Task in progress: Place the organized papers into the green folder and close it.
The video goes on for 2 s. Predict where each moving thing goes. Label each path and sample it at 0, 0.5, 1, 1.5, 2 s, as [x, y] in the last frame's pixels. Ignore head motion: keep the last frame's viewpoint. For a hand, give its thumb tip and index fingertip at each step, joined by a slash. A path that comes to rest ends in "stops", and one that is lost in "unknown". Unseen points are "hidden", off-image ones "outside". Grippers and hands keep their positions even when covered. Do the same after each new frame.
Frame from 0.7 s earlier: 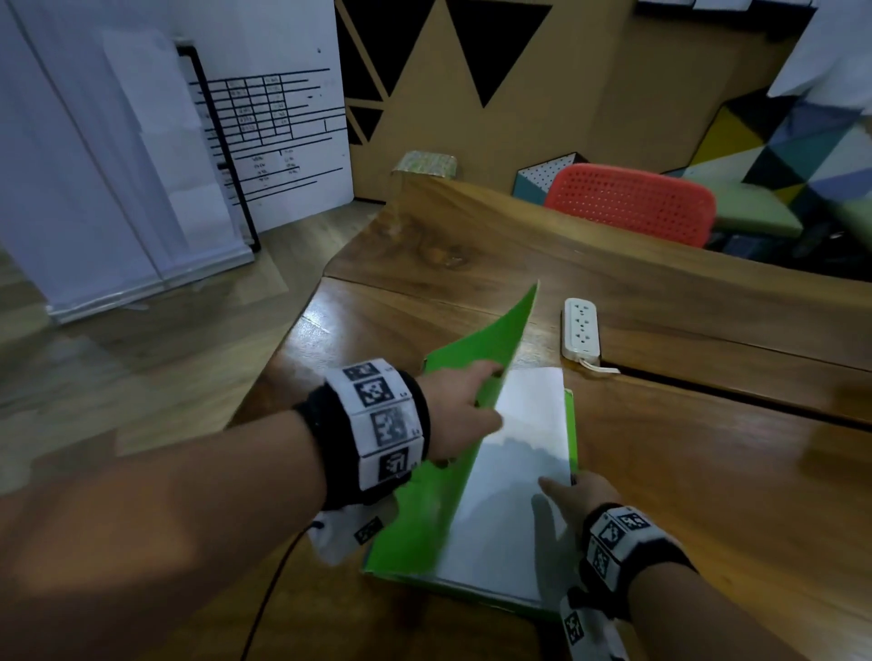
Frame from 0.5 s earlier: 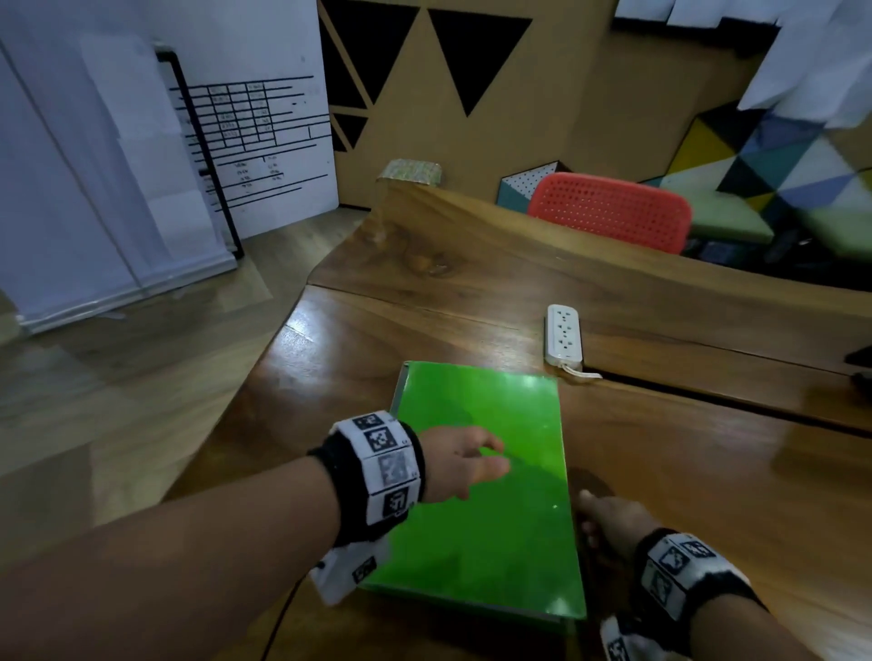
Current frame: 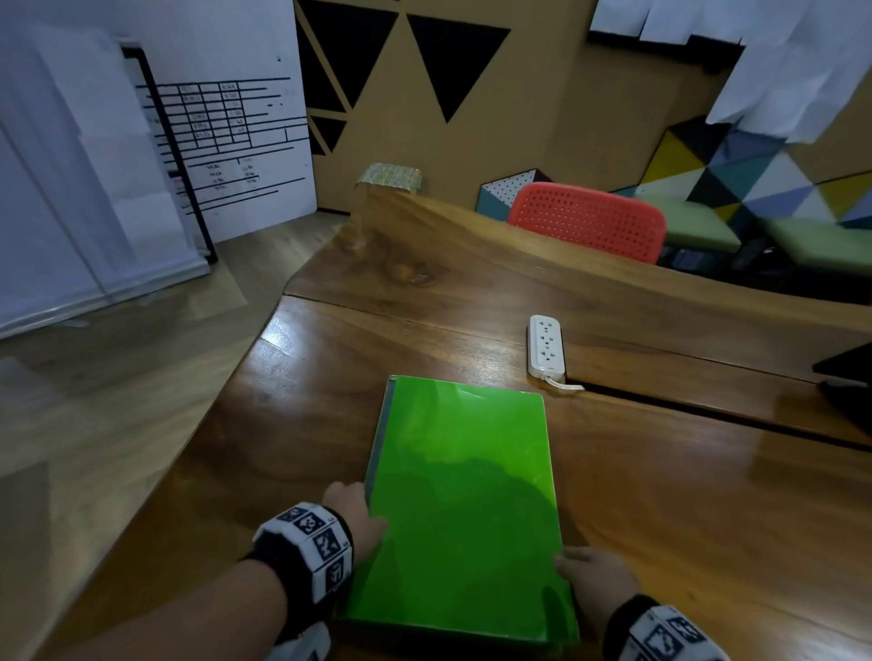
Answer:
green folder: [461, 504] [450, 421] [459, 381] [458, 379] [461, 372]
left hand: [386, 513]/[364, 494] [388, 435]/[373, 428] [390, 393]/[389, 390] [389, 430]/[380, 423] [397, 419]/[370, 393]
right hand: [551, 564]/[551, 560] [521, 471]/[535, 473] [517, 437]/[520, 432] [512, 467]/[514, 460] [518, 457]/[532, 445]

